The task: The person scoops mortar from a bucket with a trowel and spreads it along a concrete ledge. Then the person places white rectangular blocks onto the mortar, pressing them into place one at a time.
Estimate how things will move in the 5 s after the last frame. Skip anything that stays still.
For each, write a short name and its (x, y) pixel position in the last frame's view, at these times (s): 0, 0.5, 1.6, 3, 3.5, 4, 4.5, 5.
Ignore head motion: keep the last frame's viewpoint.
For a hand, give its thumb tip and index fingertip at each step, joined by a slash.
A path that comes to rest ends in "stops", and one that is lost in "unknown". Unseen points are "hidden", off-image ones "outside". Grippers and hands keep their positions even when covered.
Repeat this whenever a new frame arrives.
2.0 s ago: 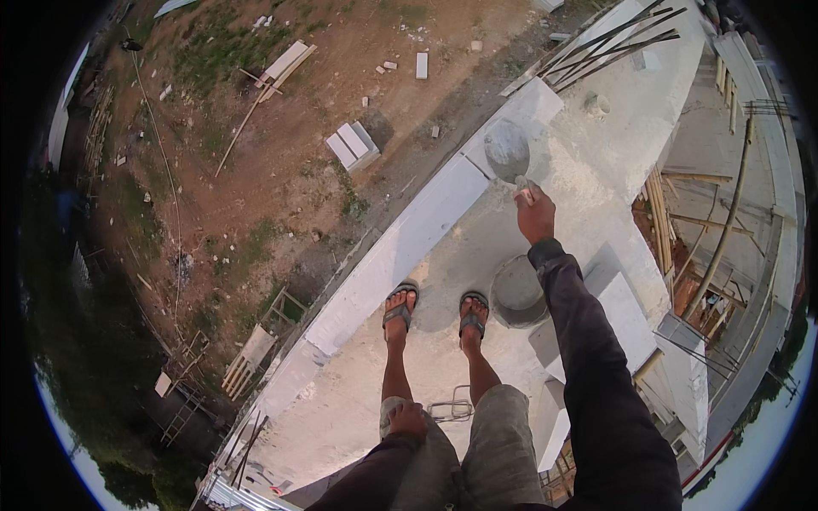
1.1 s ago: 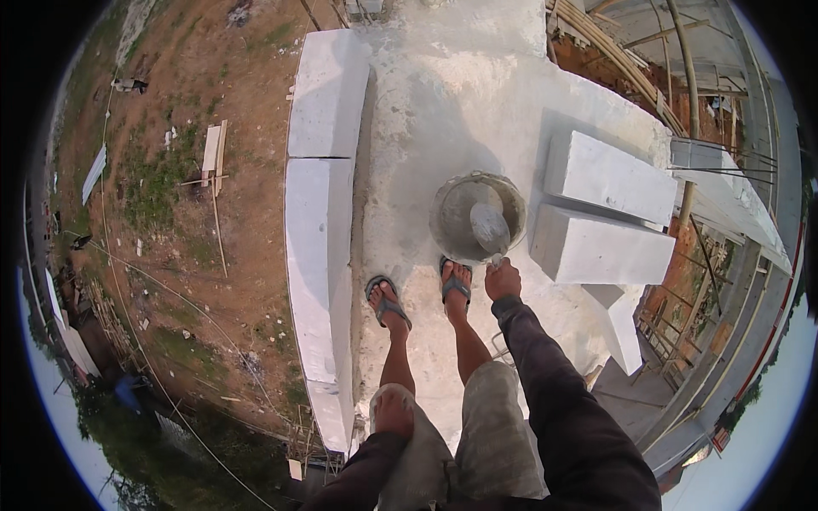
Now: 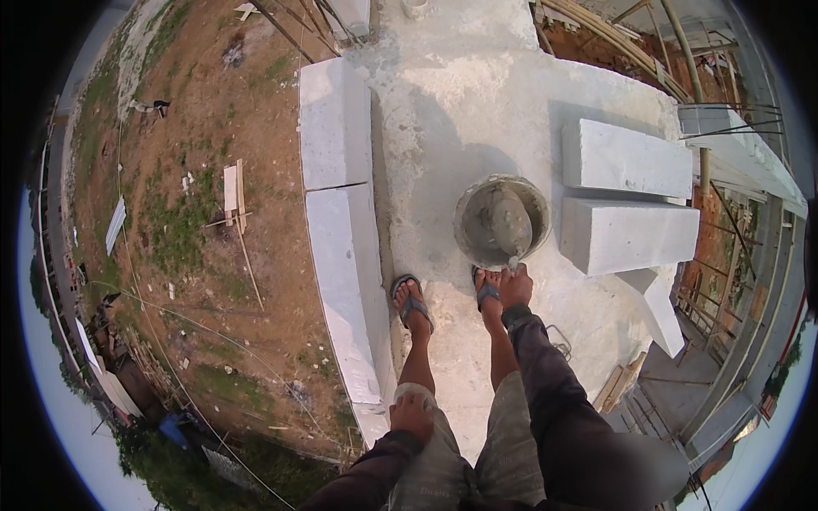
metal trowel with orange handle: (513, 231) (498, 224) (511, 235) (500, 242) (503, 235) (474, 183) (318, 110) (335, 230)
right hand: (502, 268)/(511, 268) (493, 244)/(499, 246) (509, 270)/(520, 265) (509, 277)/(517, 270) (497, 264)/(500, 267) (473, 229)/(484, 226) (331, 134)/(329, 142) (352, 264)/(354, 270)

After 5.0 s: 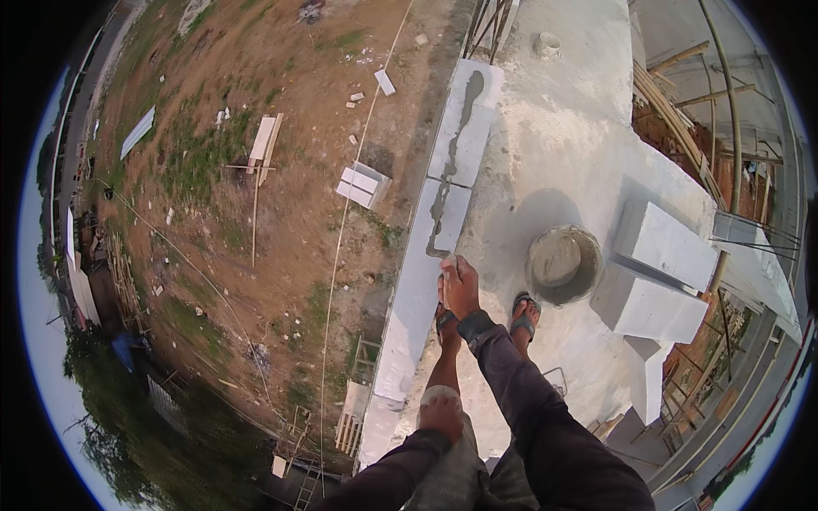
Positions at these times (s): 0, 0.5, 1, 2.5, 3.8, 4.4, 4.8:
metal trowel with orange handle: (436, 224) (568, 268) (526, 243) (558, 258) (453, 355) (569, 271) (474, 303)
left hand: (460, 414)/(454, 402) (455, 418)/(450, 410) (483, 425)/(475, 418) (464, 451)/(461, 444) (478, 450)/(473, 443) (505, 462)/(498, 456) (524, 458)/(515, 451)
right hand: (443, 261)/(441, 267) (553, 290)/(561, 289) (527, 282)/(535, 277) (551, 281)/(555, 282) (464, 385)/(467, 385) (583, 294)/(588, 284) (516, 319)/(513, 305)

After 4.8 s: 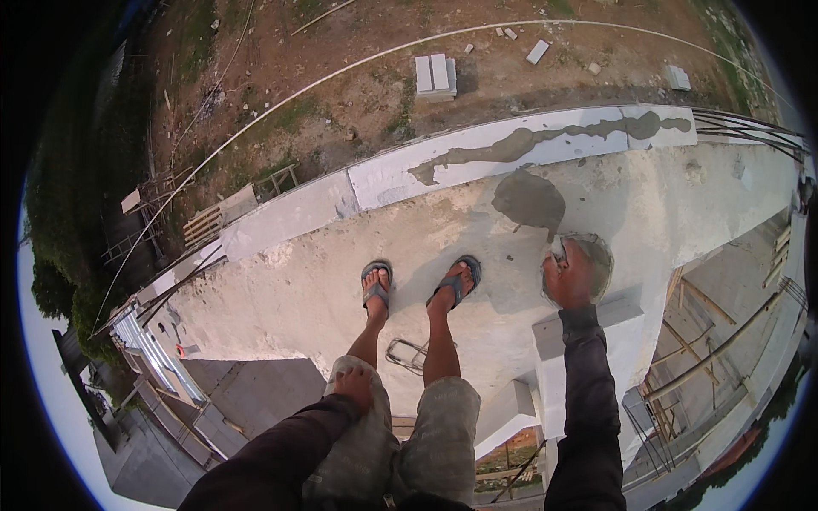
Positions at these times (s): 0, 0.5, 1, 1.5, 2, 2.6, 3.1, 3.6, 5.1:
metal trowel with orange handle: (534, 207) (382, 187) (566, 275) (570, 278) (514, 209) (298, 219) (356, 220) (577, 268) (244, 238)
left hand: (373, 393)/(369, 377) (367, 391)/(365, 377) (374, 405)/(369, 394) (372, 406)/(369, 398) (390, 405)/(385, 392) (406, 403)/(403, 393) (394, 404)/(388, 392) (370, 405)/(366, 397) (381, 389)/(377, 378)
right hand: (549, 257)/(559, 245) (400, 218)/(394, 200) (557, 306)/(568, 306) (573, 300)/(581, 299) (536, 250)/(546, 239) (328, 236)/(324, 220) (382, 261)/(388, 245) (568, 285)/(571, 289) (266, 251)/(262, 239)

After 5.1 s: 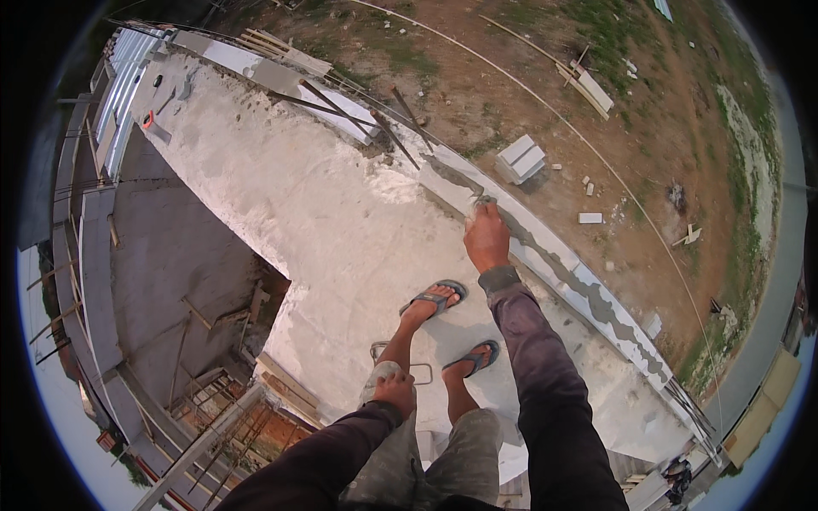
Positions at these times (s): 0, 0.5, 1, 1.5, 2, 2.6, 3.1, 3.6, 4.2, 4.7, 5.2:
metal trowel with orange handle: (460, 183) (484, 214) (467, 196) (463, 200) (549, 278) (605, 335) (619, 349) (638, 362) (638, 359) (637, 367) (657, 380)
left hand: (410, 394)/(409, 381) (402, 390)/(402, 374) (402, 387)/(403, 369) (402, 387)/(403, 368) (399, 381)/(401, 360) (413, 374)/(412, 355) (424, 382)/(423, 362) (428, 393)/(422, 375) (427, 394)/(421, 379) (425, 387)/(423, 375) (488, 400)/(490, 386)
right hand: (470, 219)/(479, 210) (484, 256)/(488, 260) (470, 211)/(462, 223) (460, 240)/(462, 241) (547, 320)/(550, 316) (599, 370)/(605, 364) (618, 381)/(618, 378) (630, 394)/(633, 390) (632, 382)/(636, 375) (632, 402)/(636, 397) (647, 409)/(650, 406)

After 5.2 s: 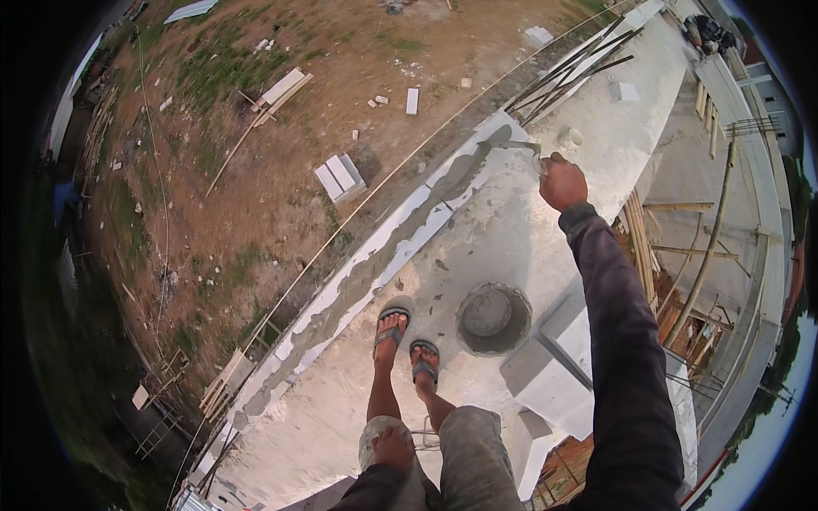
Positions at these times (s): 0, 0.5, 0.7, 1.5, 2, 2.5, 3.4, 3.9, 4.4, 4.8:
metal trowel with orange handle: (506, 144) (513, 142) (522, 139) (447, 242) (442, 246) (494, 321) (480, 326) stops
white rectangular block: (550, 390) (550, 390) (550, 390) (550, 390) (550, 390) (550, 390) (562, 394) (573, 395) (566, 399) (585, 403)
left hand: (409, 441)/(401, 431) (394, 418)/(383, 409) (392, 417)/(381, 406) (389, 414)/(378, 400) (383, 410)/(376, 395) (374, 410)/(369, 395) (521, 375)/(505, 363) (531, 381)/(515, 366) (526, 362)/(506, 362) (527, 400)/(555, 382)
right hand: (547, 178)/(543, 170) (550, 161)/(545, 155) (555, 173)/(556, 164) (457, 267)/(461, 279) (451, 267)/(452, 284) (477, 343)/(481, 347) (585, 432)/(587, 435) unknown

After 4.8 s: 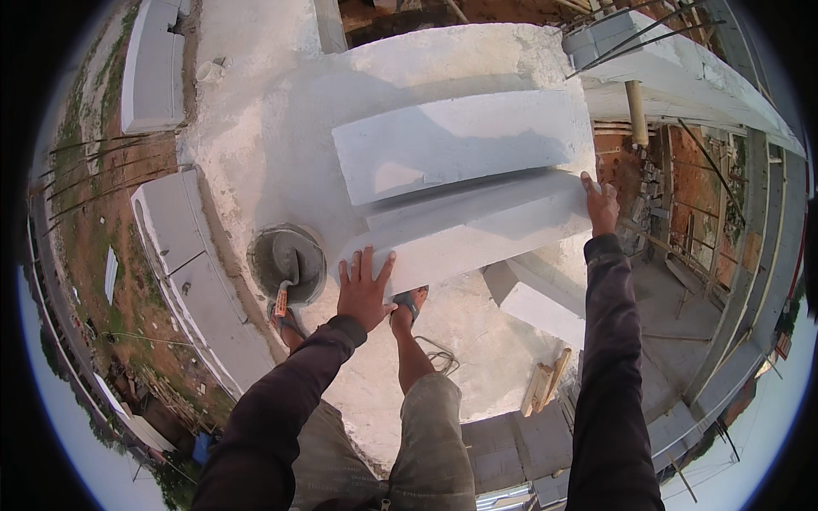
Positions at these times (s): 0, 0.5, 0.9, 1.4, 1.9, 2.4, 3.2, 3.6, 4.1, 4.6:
white rectangular block: (473, 236) (407, 292) (216, 387) (141, 337) (149, 305) (155, 294) (157, 291) (169, 285) (178, 280) (180, 281)
left hand: (391, 300)/(393, 254) (351, 334)/(361, 298) (222, 438)/(199, 407) (198, 409)/(172, 391) (191, 384)/(167, 368) (194, 376)/(170, 358) (195, 372)/(174, 357) (197, 373)/(177, 358) (197, 372)/(175, 357) (204, 384)/(179, 370)
right hand: (583, 178)/(608, 185) (576, 250)/(582, 238) (400, 224)/(412, 223) (112, 213)/(117, 187) (106, 208)/(109, 176) (114, 203)/(116, 164) (110, 198)/(106, 173) (109, 194)/(106, 171) (107, 192)/(104, 167) (104, 193)/(104, 165)

